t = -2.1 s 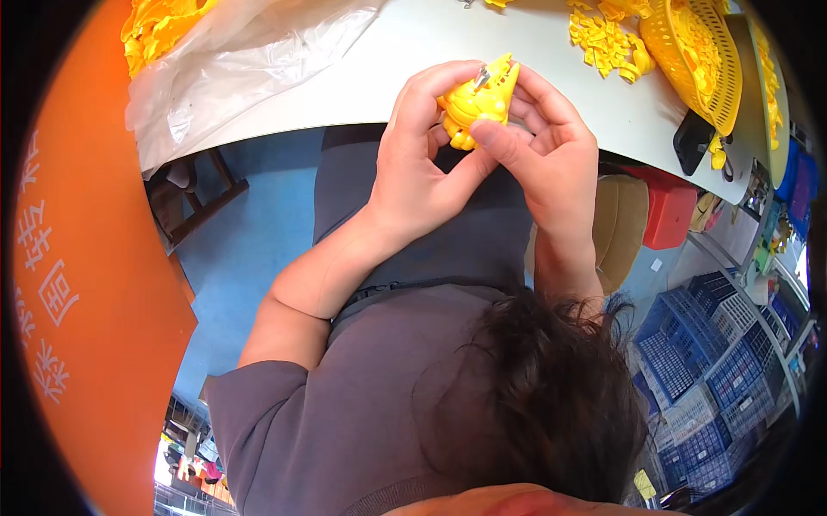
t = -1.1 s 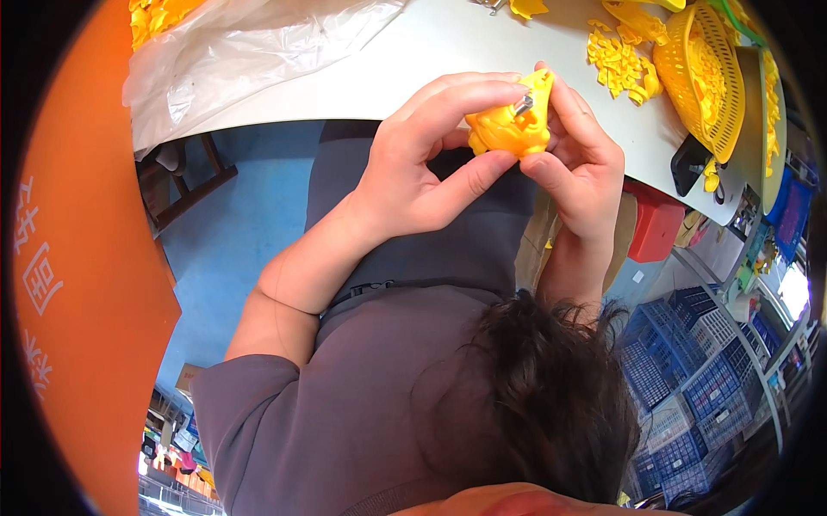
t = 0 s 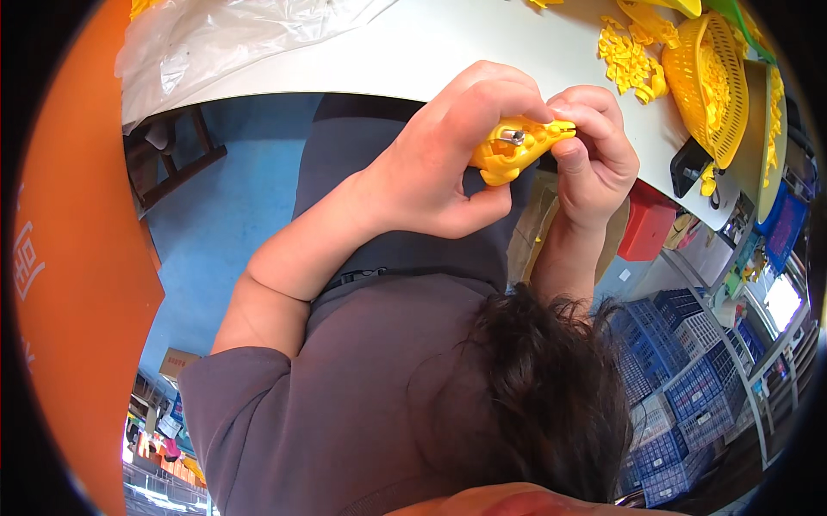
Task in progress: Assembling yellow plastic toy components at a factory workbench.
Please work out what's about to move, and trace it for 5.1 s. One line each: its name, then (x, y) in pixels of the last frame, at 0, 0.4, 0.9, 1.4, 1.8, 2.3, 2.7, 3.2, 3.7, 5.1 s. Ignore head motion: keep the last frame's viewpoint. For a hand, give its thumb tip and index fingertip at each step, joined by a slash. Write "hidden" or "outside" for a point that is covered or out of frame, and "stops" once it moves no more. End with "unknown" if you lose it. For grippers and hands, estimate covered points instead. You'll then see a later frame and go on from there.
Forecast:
yellow toy shell with metal pin: (513, 133) (517, 127) (497, 98) (496, 118) (491, 124) (484, 122) (489, 151) (486, 113) (504, 101) (471, 45)
yellow toy shell half: (519, 155) (517, 154) (502, 121) (519, 122) (524, 123) (591, 94) (584, 96) (574, 99) (580, 91) (569, 77)
left hand: (495, 165)/(550, 117) (530, 176)/(547, 104) (534, 139)/(519, 100) (474, 58)/(516, 88) (471, 71)/(505, 75) (450, 65)/(501, 84) (480, 68)/(523, 127) (486, 130)/(503, 75) (488, 122)/(502, 69) (457, 66)/(443, 19)
right hand: (540, 145)/(549, 108) (543, 147)/(557, 121) (547, 114)/(536, 106) (472, 164)/(524, 76) (481, 170)/(540, 99) (571, 104)/(613, 75) (525, 126)/(516, 97) (538, 108)/(544, 72) (585, 109)/(597, 97) (590, 76)/(598, 68)

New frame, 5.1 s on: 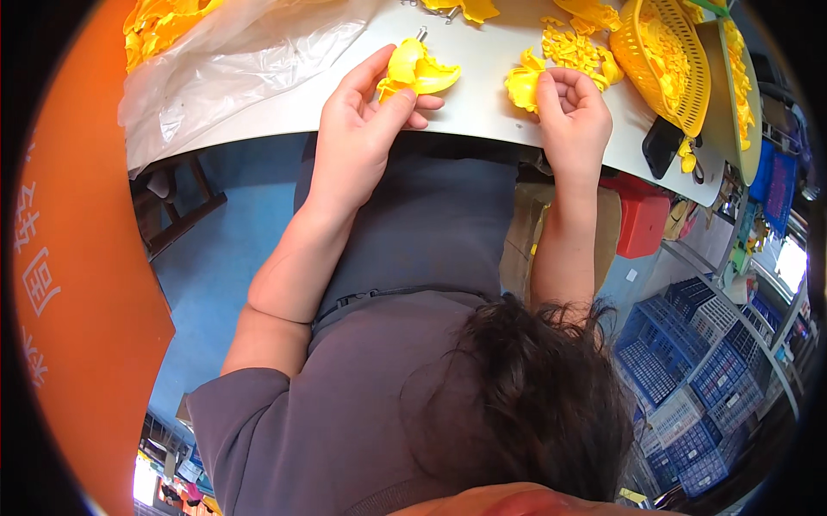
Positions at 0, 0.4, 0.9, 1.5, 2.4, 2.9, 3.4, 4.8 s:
yellow toy shell with metal pin: (416, 71) (391, 68) (391, 68) (391, 68) (390, 69) (392, 68) (394, 68) (399, 80)
yellow toy shell half: (525, 83) (501, 79) (490, 102) (560, 75) (559, 75) (559, 75) (559, 75) (517, 87)
small yellow ridged insert: hidden hidden (457, 101) (475, 119) hidden hidden hidden hidden
left hand: (411, 92)/(397, 51) (384, 100)/(352, 51) (475, 118)/(460, 134) (462, 119)/(448, 96) (395, 98)/(363, 50) (389, 95)/(373, 63) (381, 92)/(370, 59) (377, 102)/(372, 64)
right hand: (543, 78)/(550, 68) (514, 85)/(543, 62) (489, 113)/(515, 117) (560, 87)/(573, 75) (438, 70)/(443, 63) (434, 64)/(439, 57) (450, 70)/(435, 57) (522, 104)/(562, 68)

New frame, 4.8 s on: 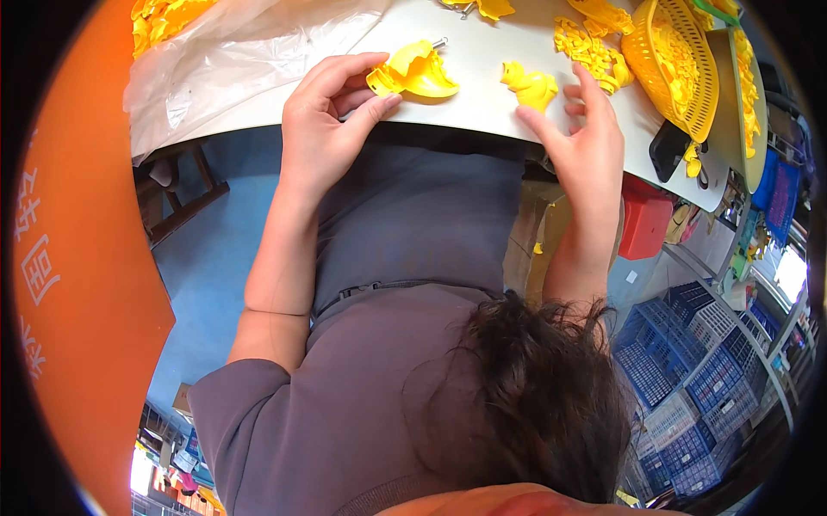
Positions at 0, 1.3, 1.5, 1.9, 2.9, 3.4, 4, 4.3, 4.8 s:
yellow toy shell with metal pin: (413, 74) (425, 77) (426, 75) (432, 75) (453, 92) (465, 118) (483, 147) (469, 110) (454, 86)
yellow toy shell half: (530, 86) (446, 79) (447, 77) (454, 81) (464, 113) (488, 122) (514, 140) (494, 116) (463, 100)
left hand: (390, 95)/(386, 57) (418, 108)/(418, 60) (420, 108)/(416, 55) (426, 110)/(421, 62) (470, 146)/(459, 75) (478, 158)/(496, 76) (482, 181)/(517, 100) (492, 175)/(504, 81) (472, 111)/(477, 66)
right hand: (533, 103)/(574, 69) (457, 106)/(449, 57) (459, 105)/(452, 58) (459, 107)/(452, 55) (503, 112)/(502, 74) (465, 154)/(499, 71) (497, 189)/(509, 80) (459, 153)/(506, 69) (485, 111)/(484, 75)

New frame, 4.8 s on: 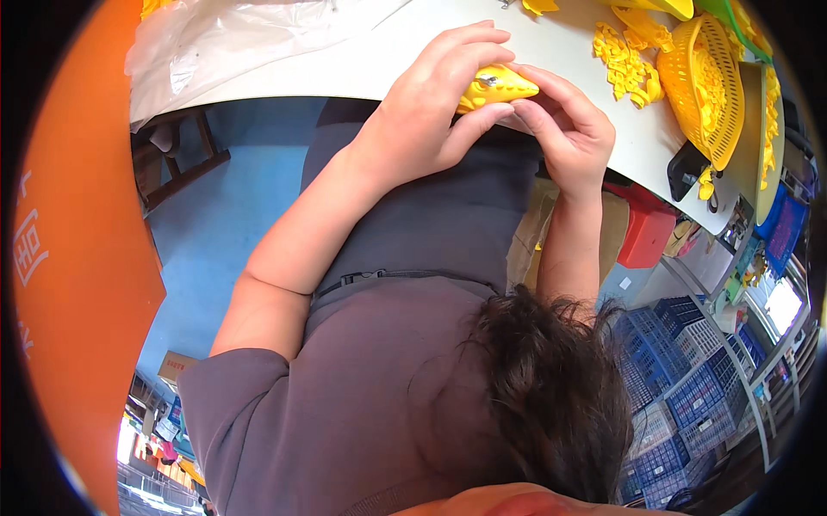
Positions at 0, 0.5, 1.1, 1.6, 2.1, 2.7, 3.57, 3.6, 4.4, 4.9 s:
yellow toy shell with metal pin: (491, 77) (489, 93) (501, 101) (499, 102) (518, 87) (517, 95) (487, 96) (488, 97) (504, 82) (490, 62)
yellow toy shell half: (498, 93) (498, 106) (523, 90) (516, 82) (530, 64) (530, 70) (513, 100) (514, 100) (532, 90) (580, 92)
left hand: (503, 105)/(517, 60) (494, 119)/(511, 71) (500, 120)/(523, 75) (509, 120)/(525, 92) (512, 137)/(519, 44) (514, 130)/(525, 54) (481, 132)/(520, 64) (482, 134)/(520, 65) (490, 106)/(508, 48) (465, 80)/(466, 56)
right hand: (515, 106)/(520, 70) (509, 121)/(518, 94) (488, 121)/(513, 52) (496, 109)/(518, 65) (524, 116)/(545, 64) (528, 125)/(553, 56) (523, 87)/(502, 50) (524, 88)/(502, 52) (501, 120)/(512, 47) (544, 114)/(594, 68)

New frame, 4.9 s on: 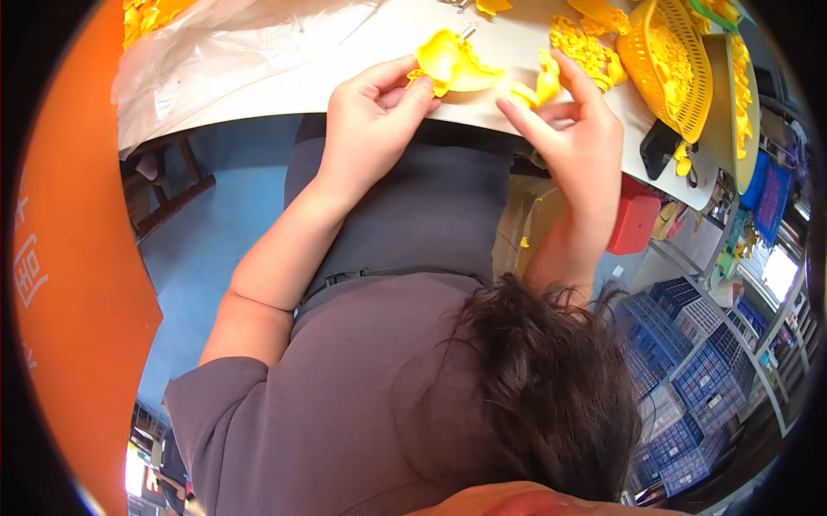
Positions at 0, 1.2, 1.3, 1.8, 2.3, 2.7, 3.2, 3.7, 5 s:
yellow toy shell with metal pin: (451, 64) (459, 85) (457, 85) (452, 84) (453, 96) (439, 91) (435, 98) (434, 124) (464, 97)
left hand: (428, 84)/(429, 62) (437, 60)/(437, 57) (441, 61)/(440, 57) (443, 84)/(432, 49) (442, 99)/(438, 57) (416, 70)/(421, 56) (437, 94)/(430, 61) (429, 112)/(428, 86) (464, 113)/(476, 63)
right hand: (508, 108)/(553, 59) (477, 69)/(478, 53) (475, 70)/(477, 57) (472, 78)/(474, 62) (478, 90)/(483, 80) (462, 72)/(463, 61) (456, 103)/(452, 80) (467, 143)/(483, 110) (487, 103)/(482, 62)

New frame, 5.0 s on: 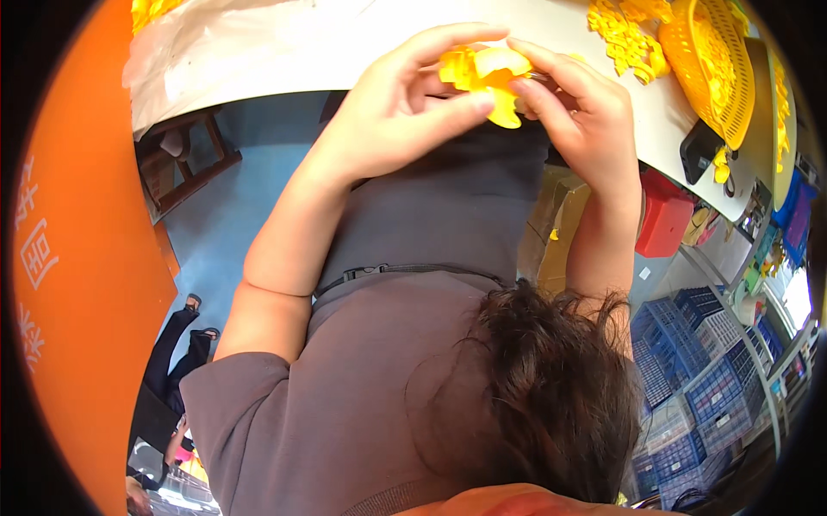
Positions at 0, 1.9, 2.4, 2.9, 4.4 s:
yellow toy shell with metal pin: (491, 77) (485, 64) (477, 64) (492, 71) (478, 79)
yellow toy shell half: (576, 59) (501, 52) (492, 50) (513, 87) (501, 89)
left hand: (489, 94)/(504, 41) (481, 73)/(481, 23) (450, 74)/(453, 17) (497, 123)/(487, 35) (514, 116)/(504, 38)
right hand: (517, 86)/(511, 41) (535, 87)/(578, 41) (577, 85)/(594, 64) (485, 114)/(539, 38) (516, 106)/(541, 47)

